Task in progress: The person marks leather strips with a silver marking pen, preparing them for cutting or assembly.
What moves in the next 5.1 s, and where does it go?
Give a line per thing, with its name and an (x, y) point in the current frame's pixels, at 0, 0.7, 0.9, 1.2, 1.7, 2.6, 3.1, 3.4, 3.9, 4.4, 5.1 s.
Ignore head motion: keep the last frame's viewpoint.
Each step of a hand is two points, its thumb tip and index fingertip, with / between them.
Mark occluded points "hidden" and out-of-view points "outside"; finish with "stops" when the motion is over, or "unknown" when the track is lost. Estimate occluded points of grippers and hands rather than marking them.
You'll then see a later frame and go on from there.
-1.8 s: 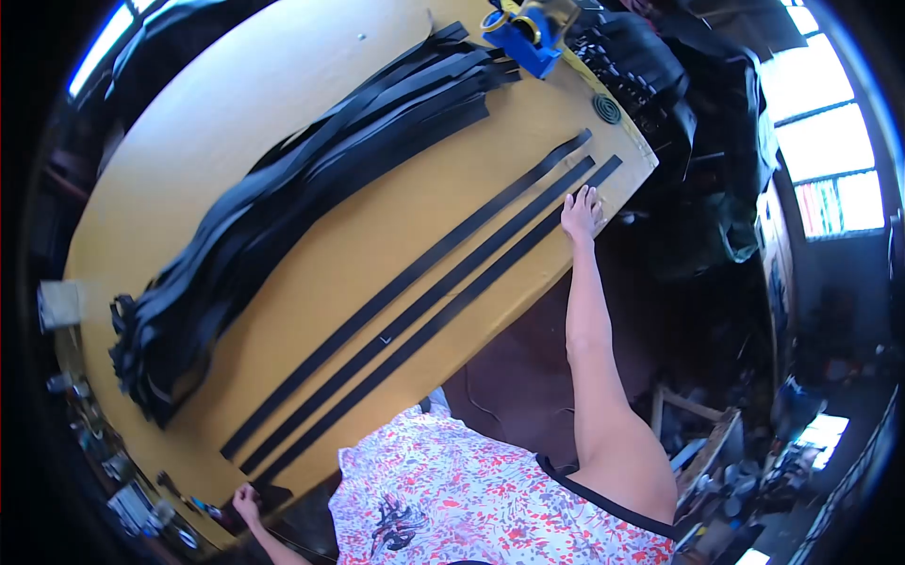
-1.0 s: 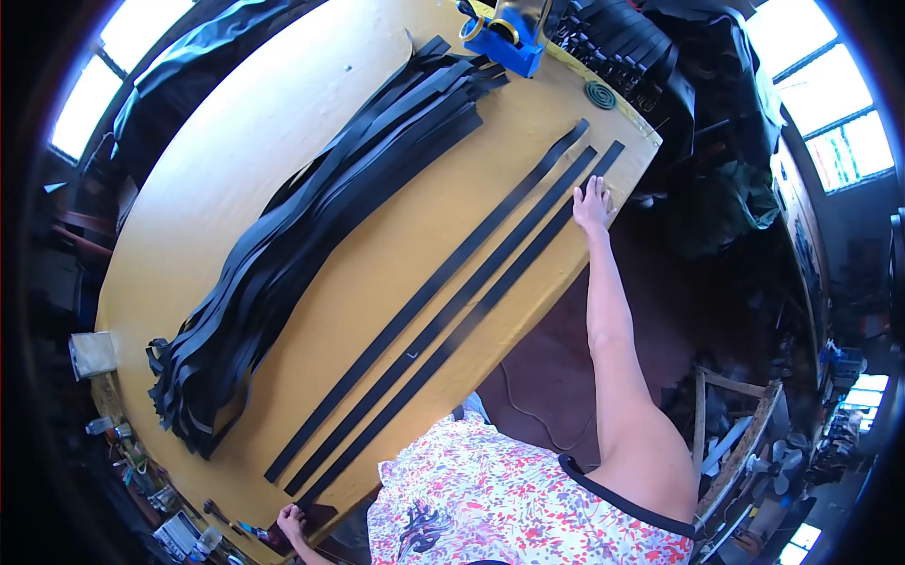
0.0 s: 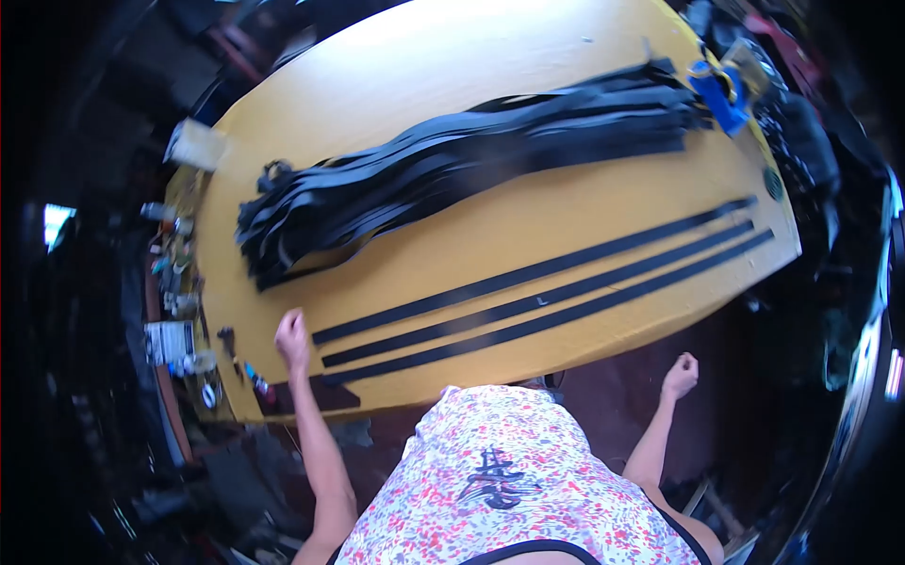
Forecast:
black leather strip: hidden (439, 213) (464, 227) (508, 242) (552, 259) (559, 323) (553, 338) (545, 338) (552, 336) stops
left hand: (301, 316)/(301, 312) (390, 245)/(386, 240) (386, 281)/(376, 263) (299, 337)/(297, 341) (472, 292)/(461, 251) (338, 386)/(336, 388) (339, 388)/(338, 383) (334, 389)/(327, 380) stops
right hand: (684, 356)/(685, 354) (486, 240)/(478, 241) (488, 195)/(475, 192) (645, 164)/(630, 152) (690, 154)/(676, 135) (772, 238)/(768, 232) (738, 269)/(737, 265) (737, 262)/(741, 265) (731, 265)/(731, 270) (724, 266)/(730, 268) (724, 265)/(731, 265)

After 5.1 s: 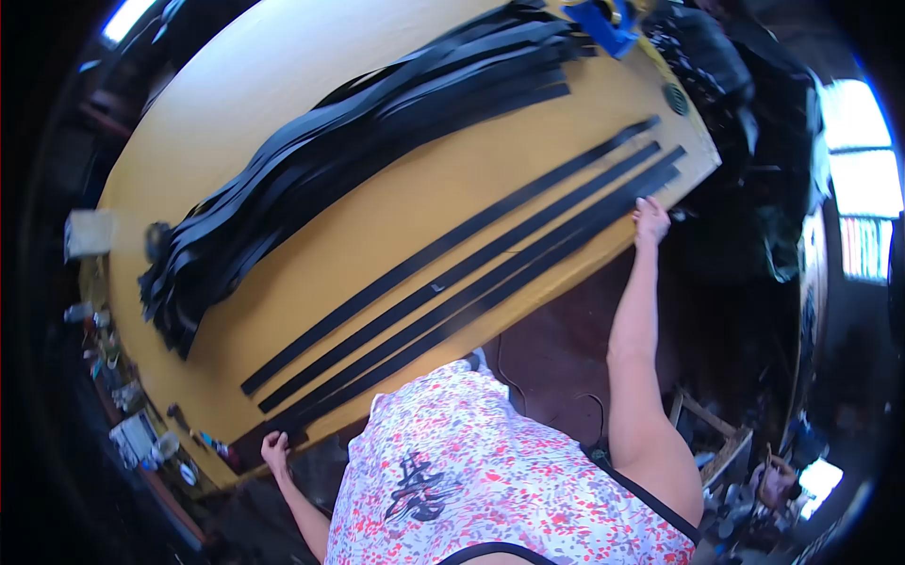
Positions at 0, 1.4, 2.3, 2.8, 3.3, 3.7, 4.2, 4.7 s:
black leather strip: hidden (320, 203) (472, 324) (471, 329) (465, 330) (485, 322) (479, 317) (479, 317)
left hand: (283, 434)/(278, 433) (199, 398)/(186, 402) (285, 451)/(284, 444) (281, 444)/(274, 437) (289, 439)/(279, 437) (289, 445)/(281, 444) (292, 443)/(281, 441) (349, 470)/(349, 471)
right hand: (639, 200)/(647, 198) (412, 114)/(395, 109) (664, 188)/(664, 184) (657, 192)/(655, 190) (665, 188)/(664, 189) (651, 203)/(659, 202) (651, 223)/(644, 216) (306, 382)/(304, 375)

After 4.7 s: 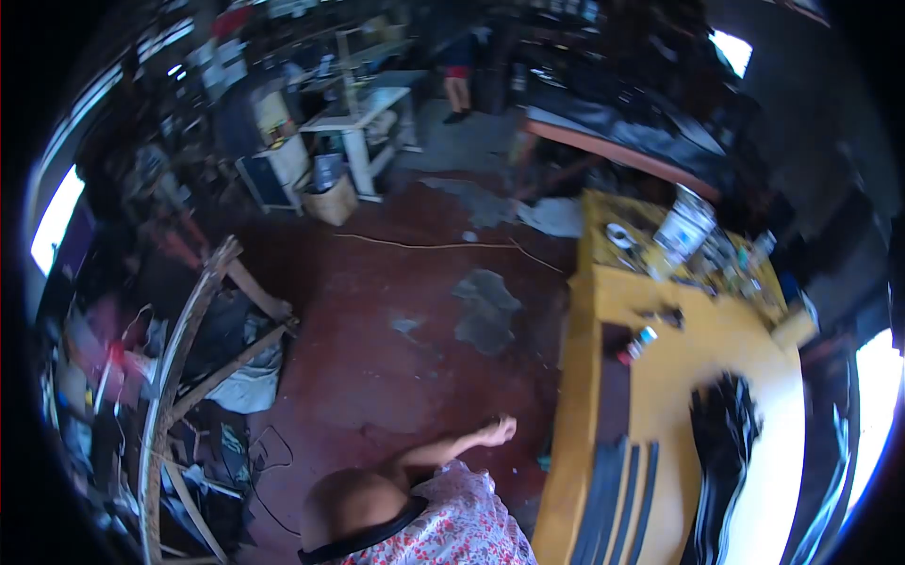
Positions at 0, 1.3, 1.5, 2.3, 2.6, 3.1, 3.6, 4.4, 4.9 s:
black leather strip marked XL: hidden (225, 114) (225, 114) (225, 114) (226, 109) (215, 103) (217, 125) (263, 144) (294, 167)
left hand: (509, 427)/(508, 426) (259, 187)/(261, 184) (238, 145)/(240, 146) (219, 135)/(219, 136) (222, 129)/(220, 131) (198, 120)/(197, 120) (217, 196)/(216, 200) (359, 231)/(362, 235) (466, 261)/(469, 262)
right hand: (628, 530)/(627, 526) (393, 190)/(391, 193) (391, 198)/(392, 202) (278, 121)/(280, 123) (235, 118)/(237, 119) (223, 92)/(221, 103) (222, 81)/(218, 82) (189, 81)/(181, 87) (74, 152)/(59, 167)

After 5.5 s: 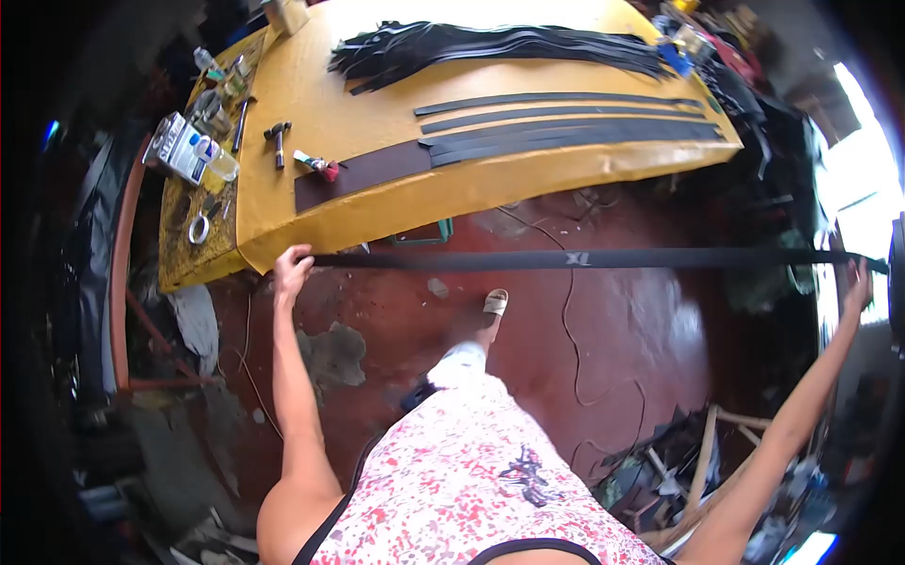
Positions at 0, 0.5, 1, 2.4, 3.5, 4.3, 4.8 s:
black leather strip marked XL: (587, 258) (640, 161) (628, 127) (622, 148) (586, 156) (586, 161) (612, 160)
left hand: (311, 258)/(309, 248) (419, 166)/(414, 163) (429, 172)/(417, 170) (400, 174)/(392, 172) (423, 163)/(416, 161) (421, 164)/(415, 161) (388, 175)/(380, 174)
right hand: (857, 260)/(855, 262) (823, 176)/(822, 181) (756, 134)/(754, 132) (726, 130)/(728, 136) (714, 136)/(713, 140) (717, 139)/(716, 144) (713, 131)/(715, 137)

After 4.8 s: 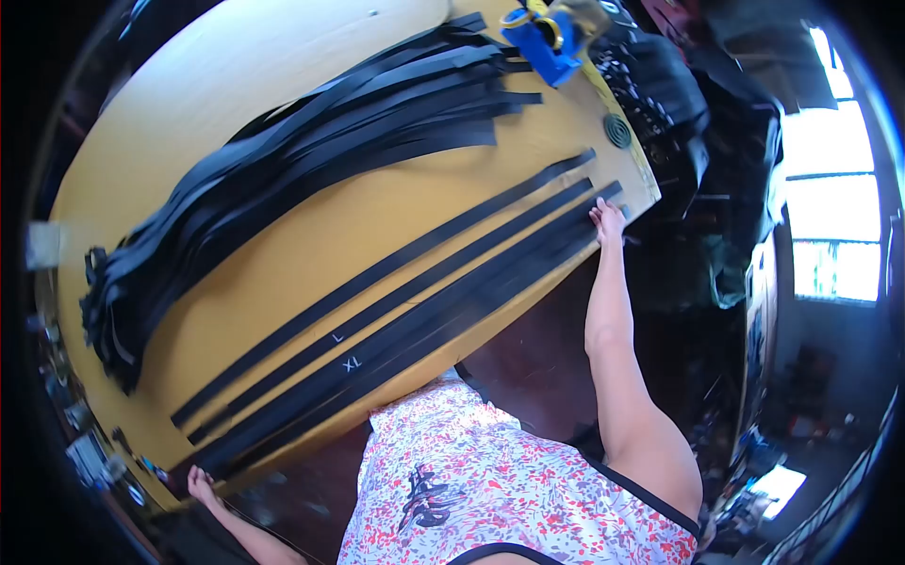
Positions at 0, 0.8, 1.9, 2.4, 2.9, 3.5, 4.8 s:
black leather strip marked XL: (396, 339) (354, 253) (321, 242) stops
left hand: (196, 468)/(191, 463) (143, 417)/(140, 412) (204, 447)/(197, 443) (254, 472)/(241, 468) (213, 469)/(206, 468) (214, 465)/(208, 464) (165, 478)/(159, 478)
right hand: (599, 198)/(604, 200) (597, 123)/(602, 125) (542, 206)/(541, 201) (402, 368)/(387, 358) (314, 427)/(301, 424) (304, 441)/(292, 432) (232, 484)/(228, 481)

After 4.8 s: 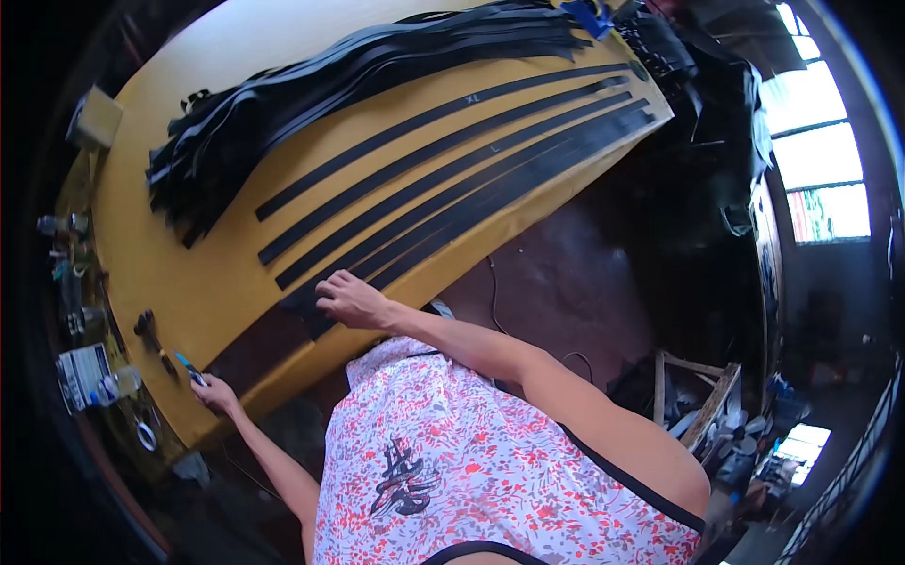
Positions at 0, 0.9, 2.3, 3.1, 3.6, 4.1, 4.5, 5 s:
red-handled tool with blue tip: (195, 374) (252, 361) (313, 373) stops
left hand: (201, 374)/(191, 376) (272, 360)/(244, 348) (309, 348)/(298, 337) stops
right hand: (330, 316)/(326, 308) (326, 330)/(313, 317) (317, 330)/(305, 320) stops

